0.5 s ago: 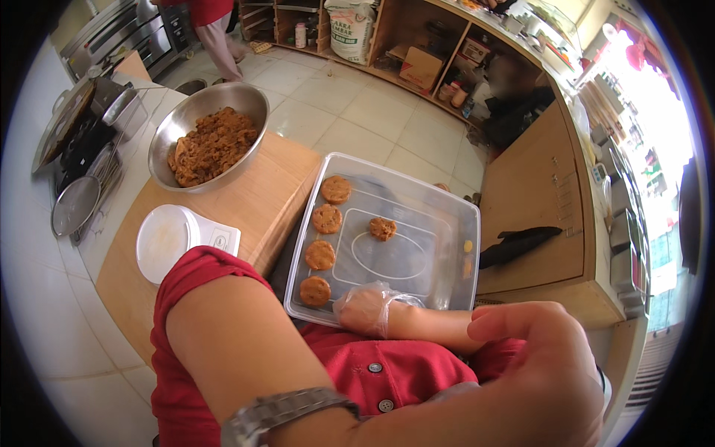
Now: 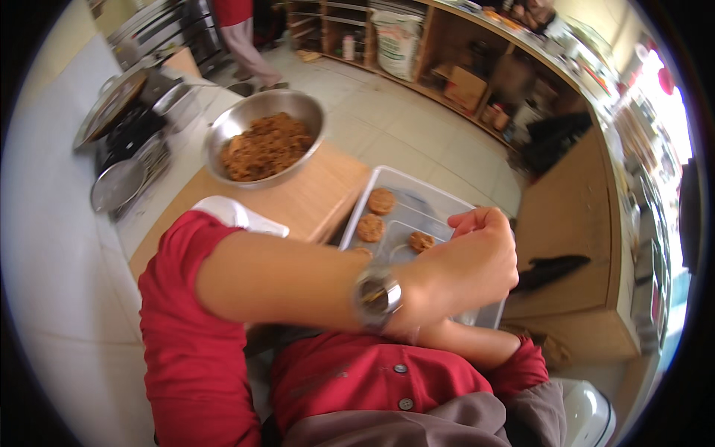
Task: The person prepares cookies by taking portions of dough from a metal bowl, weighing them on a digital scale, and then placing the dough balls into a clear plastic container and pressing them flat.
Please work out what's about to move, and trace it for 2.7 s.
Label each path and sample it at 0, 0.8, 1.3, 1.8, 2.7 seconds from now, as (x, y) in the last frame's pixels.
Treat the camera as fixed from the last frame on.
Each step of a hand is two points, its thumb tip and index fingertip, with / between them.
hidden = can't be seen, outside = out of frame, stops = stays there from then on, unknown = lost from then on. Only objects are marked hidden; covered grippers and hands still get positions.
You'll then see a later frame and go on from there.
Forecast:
left hand: (460, 260)/(455, 248) (426, 245)/(429, 235) (419, 227)/(423, 232) (383, 216)/(390, 221) (365, 298)/(373, 289)
right hand: (359, 298)/(344, 288) (355, 298)/(336, 283) (346, 297)/(333, 287) (425, 222)/(423, 246) (359, 324)/(359, 322)

